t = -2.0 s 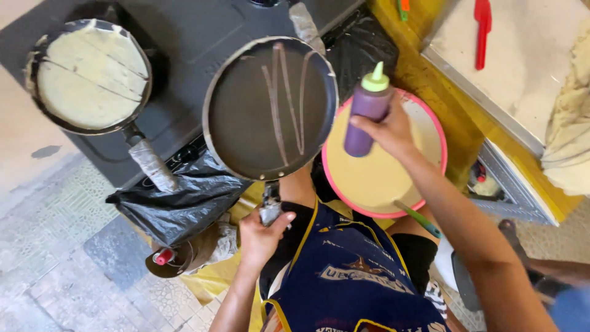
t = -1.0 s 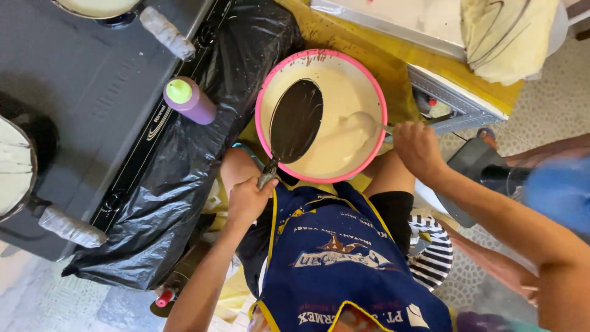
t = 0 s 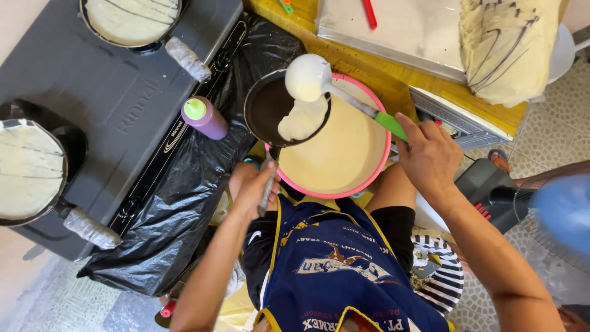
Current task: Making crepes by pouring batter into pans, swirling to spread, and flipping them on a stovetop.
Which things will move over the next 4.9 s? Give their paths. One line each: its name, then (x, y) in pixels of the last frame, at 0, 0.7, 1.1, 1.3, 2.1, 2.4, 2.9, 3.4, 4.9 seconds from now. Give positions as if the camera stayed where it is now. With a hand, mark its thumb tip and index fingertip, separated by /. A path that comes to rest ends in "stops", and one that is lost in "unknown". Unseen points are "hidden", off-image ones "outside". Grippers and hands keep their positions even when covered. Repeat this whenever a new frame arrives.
black crepe pan with wrapped handle: (287, 109) (339, 128) (345, 128) (350, 127) (328, 143) (330, 145) (322, 130) (197, 78) (34, 169)
black crepe pan with wrapped handle: (25, 172) (25, 172) (25, 172) (25, 172) (25, 172) (25, 172) (25, 172) outside outside
ladle with green handle: (355, 103) (365, 121) (384, 122) (387, 123) (368, 172) (361, 178) (374, 185) stops
left hand: (273, 163)/(279, 180) (317, 159)/(315, 176) (317, 184)/(311, 195) (321, 190)/(317, 199) (271, 184)/(268, 179) (275, 185)/(273, 186) (290, 191)/(288, 188) (164, 185)/(172, 187) unknown
right hand: (405, 134)/(399, 119) (406, 161)/(406, 138) (418, 164)/(423, 144) (424, 166)/(427, 144) (395, 186)/(387, 177) (376, 190)/(369, 181) (246, 207)/(243, 196) (9, 218)/(26, 218) (530, 36)/outside

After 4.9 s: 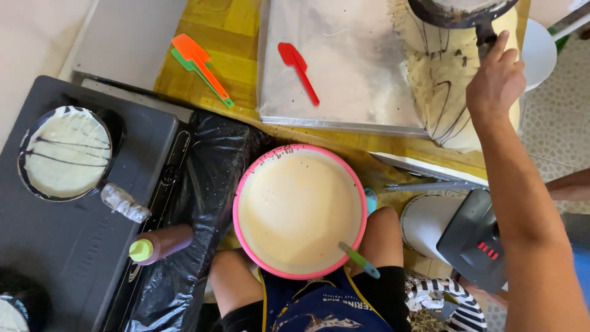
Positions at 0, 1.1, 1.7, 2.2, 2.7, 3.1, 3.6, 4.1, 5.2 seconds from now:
black crepe pan with wrapped handle: (461, 7) (145, 303) (286, 262) (215, 255) (132, 309) (245, 250) (266, 218) (268, 211) (301, 224)
purple squeeze bottle with green cap: (162, 243) (190, 260) (347, 280) (289, 234) (160, 244) stops
ladle with green handle: (353, 255) (353, 255) (353, 255) (353, 255) (350, 252) (347, 250) (371, 229) (309, 241) (324, 240)
right hand: (484, 80)/(507, 33) (180, 274)/(181, 232) (326, 302)/(336, 258) (264, 236)/(282, 209) (190, 261)/(191, 222) (365, 251)/(370, 252) (423, 243)/(414, 223) (372, 261)/(358, 246) (382, 268)/(375, 245)

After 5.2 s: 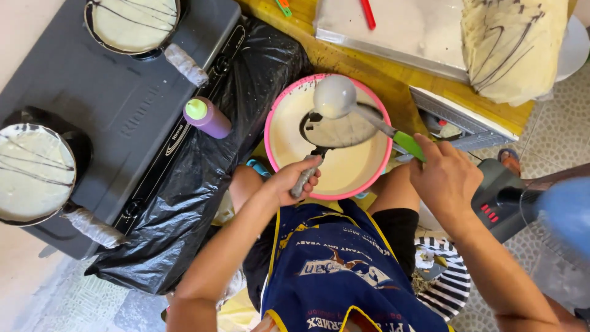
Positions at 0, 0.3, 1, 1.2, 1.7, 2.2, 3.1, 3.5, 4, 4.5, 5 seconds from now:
black crepe pan with wrapped handle: (341, 125) (358, 136) (370, 113) (371, 111) (317, 114) (310, 116) (319, 113) (341, 135) (311, 112) (187, 6) (133, 9)
black crepe pan with wrapped handle: (132, 20) (132, 20) (132, 20) (132, 20) (132, 20) (132, 20) (132, 20) (132, 20) (132, 20) outside outside
ladle with green handle: (373, 121) (380, 128) (392, 105) (385, 121) (405, 141) (383, 156) (384, 160) (371, 178) (382, 179) stops
left hand: (321, 157)/(317, 174) (330, 184)/(322, 193) (346, 198)/(339, 201) (342, 195)/(335, 198) (295, 182)/(282, 190) (291, 185)/(279, 200) (285, 180)/(272, 185) (280, 183)/(283, 185) (304, 174)/(300, 186) (232, 62)/(241, 71) (180, 48)/(198, 53)
right hand: (419, 158)/(418, 134) (419, 162)/(424, 143) (456, 149)/(439, 125) (454, 158)/(439, 131) (435, 169)/(436, 154) (411, 184)/(407, 169) (414, 184)/(412, 171) (399, 193)/(388, 180) (286, 98)/(284, 92) (224, 6)/(220, 13) (468, 84)/(440, 76)

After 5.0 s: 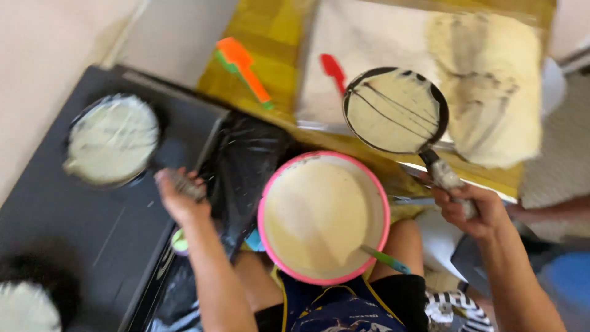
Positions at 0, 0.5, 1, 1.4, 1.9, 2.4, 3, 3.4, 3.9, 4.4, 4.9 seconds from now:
black crepe pan with wrapped handle: (112, 140) (121, 157) stops
black crepe pan with wrapped handle: (395, 111) (494, 46) (362, 63) (90, 323) (256, 255) (355, 252) (192, 262) (192, 287) (300, 239) (296, 214) (277, 212)
purple squeeze bottle with green cap: (181, 243) (181, 243) (181, 243) (181, 243) (324, 266) (412, 287) (280, 209) (245, 220) (205, 233) stops
ladle with green handle: (380, 256) (380, 256) (380, 256) (380, 256) (380, 256) (380, 256) (380, 256) (379, 245) (378, 231) (383, 249) (350, 234)
left hand: (162, 174)/(181, 171) (288, 253)/(305, 255) (353, 238)/(327, 206) outside outside (331, 317)/(330, 324) outside outside (285, 309)/(274, 314) (281, 278)/(268, 284) (272, 272)/(278, 281)
right hand: (457, 191)/(427, 175) (514, 116)/(532, 88) (415, 156)/(399, 175) (208, 270)/(216, 216) (295, 271)/(309, 235) (379, 296)/(402, 269) (274, 216)/(285, 186) (259, 254)/(265, 216) (407, 237)/(402, 233) (433, 266)/(432, 245) (407, 257)/(398, 245)

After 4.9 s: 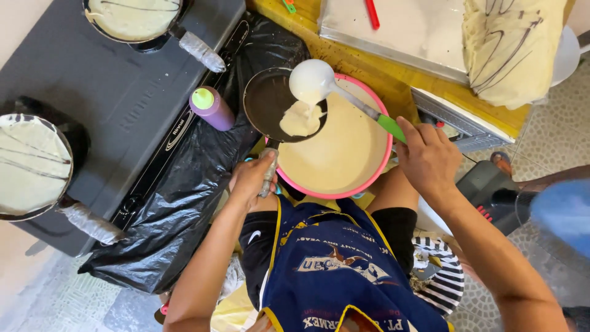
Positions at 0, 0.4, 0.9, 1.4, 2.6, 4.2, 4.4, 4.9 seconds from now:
black crepe pan with wrapped handle: (28, 167) (28, 167) (28, 167) (28, 167) (28, 167) (55, 90) (236, 56) (550, 9)
black crepe pan with wrapped handle: (285, 105) (290, 101) (337, 127) (349, 122) (320, 118) (36, 158) (36, 167) (34, 170)
ladle with green handle: (358, 104) (352, 105) (375, 124) (409, 112) (388, 151) hidden (376, 188) (376, 188)
left hand: (273, 154)/(277, 168) (298, 174)/(306, 177) (313, 156)/(313, 172) (328, 191)/(322, 195) (282, 174)/(271, 170) (93, 208)/(112, 207) (81, 216)/(103, 211) unknown
right hand: (405, 139)/(400, 121) (410, 143)/(403, 125) (413, 163)/(414, 142) (443, 161)/(448, 139) (417, 173)/(417, 161) (144, 156)/(125, 161) (322, 139)/(294, 132) (517, 76)/(538, 57)

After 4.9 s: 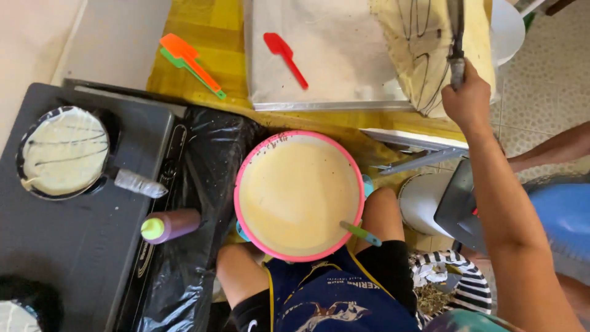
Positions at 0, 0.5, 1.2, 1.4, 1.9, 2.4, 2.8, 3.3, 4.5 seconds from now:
black crepe pan with wrapped handle: (456, 18) outside (103, 286) (106, 324) (252, 230) (286, 221) (184, 239) (170, 272) (263, 191)
purple squeeze bottle with green cap: (171, 225) (171, 225) (171, 225) (170, 219) (305, 245) (345, 232) (247, 202) hidden (163, 248)
ladle with green handle: (356, 231) (356, 231) (356, 231) (356, 231) (356, 231) (356, 231) (356, 231) (356, 231) (302, 212)
right hand: (450, 89)/(462, 66) (461, 62)/(470, 25) (203, 258)/(214, 256) (169, 245)/(177, 198) (285, 263)/(288, 223) (329, 248)/(341, 216) (235, 209)/(250, 178) (258, 246)/(254, 219) (368, 224)/(354, 208)

